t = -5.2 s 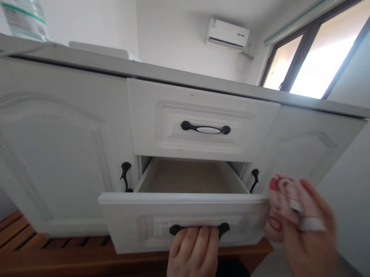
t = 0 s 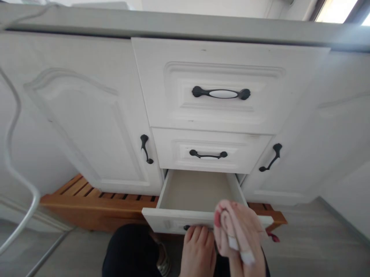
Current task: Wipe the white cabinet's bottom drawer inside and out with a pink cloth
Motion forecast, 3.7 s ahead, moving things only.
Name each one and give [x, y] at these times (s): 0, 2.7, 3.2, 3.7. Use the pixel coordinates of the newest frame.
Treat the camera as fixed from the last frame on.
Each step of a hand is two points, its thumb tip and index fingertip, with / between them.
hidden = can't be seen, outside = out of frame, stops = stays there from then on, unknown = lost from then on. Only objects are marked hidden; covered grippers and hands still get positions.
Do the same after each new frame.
pink patterned cloth: [232, 229] [172, 185] hidden hidden
white bottom drawer with black handle: [202, 209] hidden hidden [203, 226]
right hand: [220, 242]/[220, 218] [167, 209]/[165, 215] [172, 169]/[175, 168] [219, 172]/[214, 165]

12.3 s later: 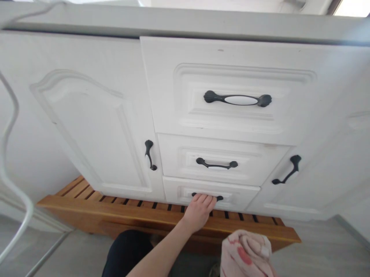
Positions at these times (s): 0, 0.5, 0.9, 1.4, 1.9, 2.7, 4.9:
pink patterned cloth: [246, 254] [195, 207] [170, 182] [204, 191] [256, 211] [172, 198] outside
left hand: [211, 209]/[216, 200] [194, 231]/[204, 215] unknown

